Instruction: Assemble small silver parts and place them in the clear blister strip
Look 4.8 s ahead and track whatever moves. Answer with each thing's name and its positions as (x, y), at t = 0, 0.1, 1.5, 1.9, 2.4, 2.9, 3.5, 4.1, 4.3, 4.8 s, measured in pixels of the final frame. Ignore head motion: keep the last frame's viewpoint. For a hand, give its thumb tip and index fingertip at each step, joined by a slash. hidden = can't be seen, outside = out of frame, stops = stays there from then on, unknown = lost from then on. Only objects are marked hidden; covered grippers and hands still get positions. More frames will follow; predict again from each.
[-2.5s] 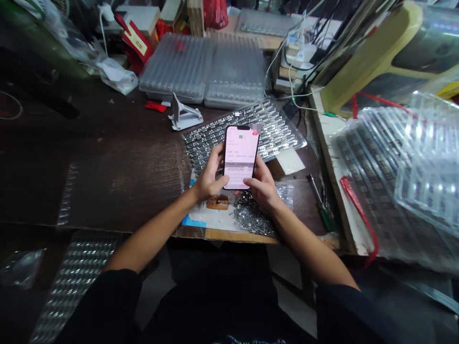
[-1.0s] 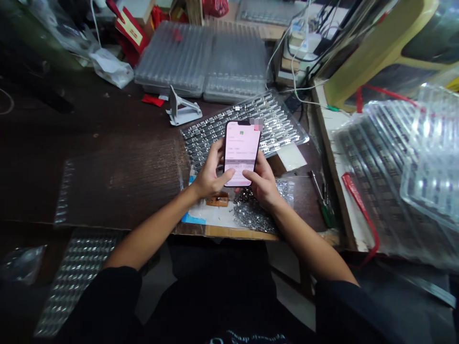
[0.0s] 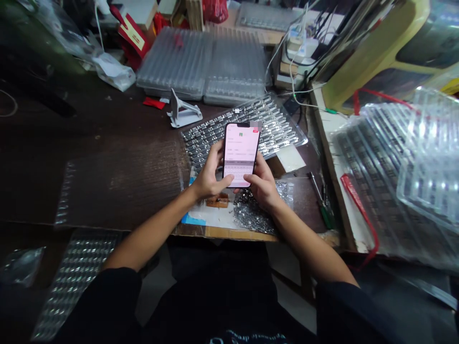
left hand: (236, 180)/(229, 137) (236, 180)/(229, 137) (234, 182)/(229, 138) (235, 181)/(230, 138) (236, 183)/(229, 137) (235, 180)/(230, 138) (228, 170)/(230, 138) (226, 160)/(225, 142) stops

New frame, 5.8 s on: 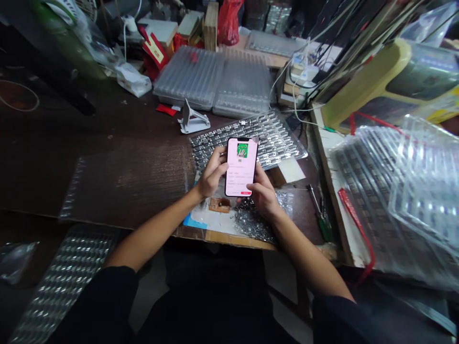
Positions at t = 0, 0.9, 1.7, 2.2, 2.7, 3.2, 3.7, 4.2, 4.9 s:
right hand: (244, 184)/(242, 162) (249, 175)/(247, 158) (260, 167)/(253, 157) (245, 177)/(247, 157) (244, 182)/(246, 156) (239, 185)/(243, 158) (242, 184)/(246, 157) stops

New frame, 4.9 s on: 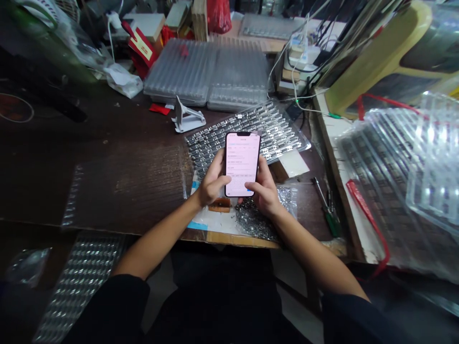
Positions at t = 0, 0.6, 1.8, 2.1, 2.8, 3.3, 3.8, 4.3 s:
left hand: (234, 177)/(236, 149) (229, 166)/(233, 149) (228, 163)/(234, 150) stops

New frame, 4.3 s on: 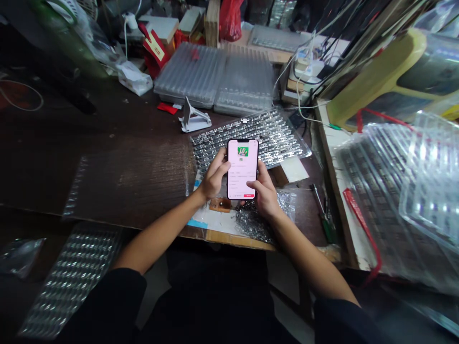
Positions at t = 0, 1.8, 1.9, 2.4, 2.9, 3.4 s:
left hand: (232, 160)/(239, 155) (219, 166)/(234, 151) stops
right hand: (245, 182)/(247, 159) (248, 179)/(238, 158) stops

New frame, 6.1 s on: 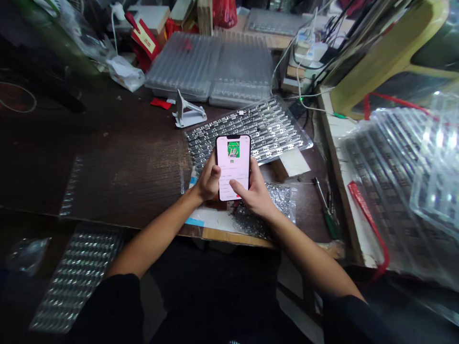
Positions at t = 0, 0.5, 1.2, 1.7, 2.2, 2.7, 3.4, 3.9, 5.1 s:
right hand: (228, 179)/(236, 154) (227, 180)/(236, 155) (228, 180)/(237, 154) (229, 181)/(236, 154) (230, 179)/(235, 153) (228, 181)/(236, 153) (231, 181)/(236, 153) (234, 177)/(235, 155) (234, 189)/(236, 153)

